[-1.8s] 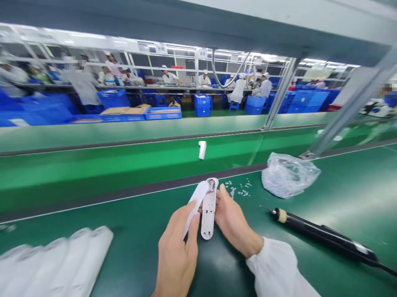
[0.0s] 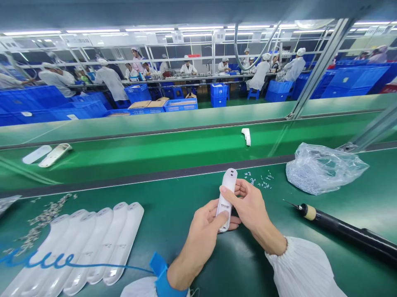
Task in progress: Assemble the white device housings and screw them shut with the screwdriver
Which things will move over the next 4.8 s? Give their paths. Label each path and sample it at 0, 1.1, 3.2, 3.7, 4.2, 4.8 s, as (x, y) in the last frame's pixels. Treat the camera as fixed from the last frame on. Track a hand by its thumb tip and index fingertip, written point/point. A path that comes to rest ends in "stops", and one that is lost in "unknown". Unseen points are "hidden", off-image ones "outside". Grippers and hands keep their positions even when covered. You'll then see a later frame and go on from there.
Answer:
white device housing body: (226, 200) (226, 199) (147, 241) stops
white device housing body: (55, 154) (55, 154) (55, 154) (55, 154) (100, 123) (245, 187)
white housing cover plate: (37, 154) (37, 154) (37, 154) (37, 154) (91, 120) (212, 195)
left hand: (232, 208)/(235, 198) (227, 207)/(227, 203) (105, 152)/(98, 148) (113, 153)/(107, 149) (135, 144)/(134, 145) (218, 203)/(222, 188)
right hand: (222, 187)/(226, 186) (237, 179)/(218, 185) unknown

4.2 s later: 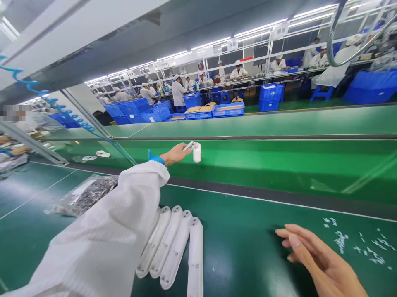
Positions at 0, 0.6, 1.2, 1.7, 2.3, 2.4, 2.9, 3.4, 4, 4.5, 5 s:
white device housing body: (197, 152) (381, 289) (325, 262) (358, 294) (323, 254) (320, 252) (315, 260) (314, 266) (327, 277) (326, 274) (322, 268)
white housing cover plate: (188, 146) (304, 271) (298, 253) (334, 277) (316, 259) (314, 258) (318, 271) hidden hidden hidden hidden
left hand: (193, 148)/(192, 148) (289, 252)/(296, 232) (268, 235)/(275, 218) (294, 260)/(300, 241) (298, 262)/(296, 228) (297, 260)/(292, 226) (310, 268)/(296, 229) (321, 284)/(321, 264) (331, 285)/(344, 287) (321, 273)/(345, 292) (314, 265)/outside
right hand: (290, 241)/(284, 229) (325, 255)/(303, 229) (291, 247)/(284, 228) (329, 227)/(317, 247) (314, 235)/(292, 216) (315, 234)/(292, 214) (305, 233)/(291, 220) (300, 233)/(303, 231) (303, 236)/(313, 240) (308, 237)/(316, 241) (310, 237)/(314, 237)

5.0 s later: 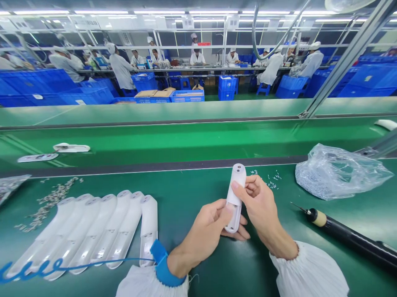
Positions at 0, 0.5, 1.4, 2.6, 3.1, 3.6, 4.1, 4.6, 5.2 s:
white device housing body: (235, 198) (227, 202) (221, 206) (160, 228) (159, 233) stops
white device housing body: (71, 148) (71, 148) (71, 148) (71, 148) (71, 148) (122, 143) (183, 183) (237, 210) (247, 214)
white housing cover plate: (38, 158) (38, 158) (38, 158) (38, 158) (78, 156) (95, 155) (123, 198) (175, 204) (211, 217)
left hand: (235, 201)/(245, 217) (223, 192)/(244, 212) (223, 192)/(230, 211) (181, 229)/(173, 216) (143, 138)/(139, 138) (149, 137)/(149, 139) (205, 194)/(212, 194) (211, 198)/(214, 180) (228, 208)/(227, 194)
right hand: (234, 184)/(239, 185) (235, 183)/(224, 188) (234, 181)/(220, 183) (231, 194)/(232, 184) (229, 193)/(230, 186) (229, 188)/(228, 184) (225, 188)/(224, 182) (234, 187)/(225, 191) (244, 173)/(238, 191)

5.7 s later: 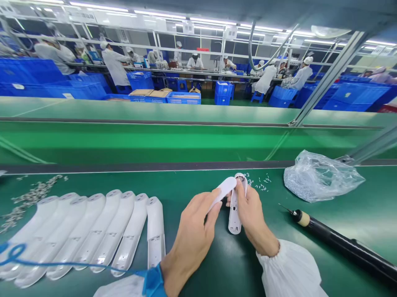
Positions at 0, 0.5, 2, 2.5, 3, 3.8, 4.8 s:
white device housing body: (237, 204) (226, 193) (219, 197) (213, 209) (208, 203) (232, 242) (232, 242)
white housing cover plate: (220, 193) (217, 194) (216, 199) (210, 211) (206, 201) hidden hidden
black electric screwdriver: (346, 246) (346, 246) (346, 246) (346, 246) (346, 246) (384, 268) (368, 209)
left hand: (217, 205)/(223, 190) (221, 208)/(223, 184) (223, 206)/(219, 202) (212, 192)/(218, 224) (210, 214)/(209, 203) (320, 262)/(319, 249) (231, 207)/(235, 198)
right hand: (237, 177)/(229, 191) (231, 182)/(220, 176) (236, 177)/(215, 181) (230, 181)/(216, 184) (254, 205)/(247, 194) outside/(383, 286) (340, 189)/(356, 194)

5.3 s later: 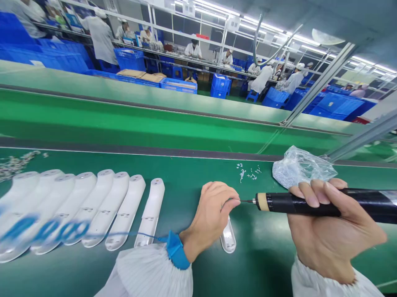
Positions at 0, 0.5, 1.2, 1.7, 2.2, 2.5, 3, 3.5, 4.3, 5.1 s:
black electric screwdriver: (326, 204) (323, 207) (319, 215) (303, 231) (293, 214) (304, 220) (327, 182) (309, 166) (323, 203) (332, 249)
left hand: (237, 198)/(241, 205) (238, 200)/(237, 206) (221, 193)/(224, 181) (221, 194)/(225, 182) (222, 194)/(224, 182) (221, 192)/(224, 181) (220, 191)/(223, 182) (220, 191)/(224, 182) (239, 200)/(239, 208) (224, 199)/(231, 185)
right hand: (328, 189)/(340, 190) (324, 191)/(336, 194) (315, 199)/(337, 203) (281, 215)/(298, 214) (247, 200)/(265, 204) (262, 209)/(282, 209) (305, 170)/(319, 174) (294, 154)/(306, 160) (320, 186)/(335, 190) (331, 235)/(364, 234)

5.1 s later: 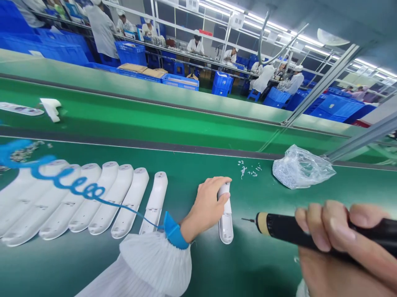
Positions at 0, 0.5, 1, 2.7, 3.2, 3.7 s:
white device housing body: (225, 213) (225, 213) (225, 213) (207, 120) (230, 116) (230, 116)
black electric screwdriver: (329, 236) (321, 252) (312, 273) hidden hidden (331, 171)
white device housing body: (51, 109) (51, 109) (51, 109) (51, 109) (136, 104) (208, 151)
white housing cover plate: (20, 109) (20, 109) (20, 109) (20, 109) (150, 154) (209, 175)
left hand: (225, 193)/(231, 180) (225, 194)/(230, 181) (224, 195)/(230, 181) (198, 136)/(193, 132) (139, 108)/(136, 111) (197, 165)/(186, 163)

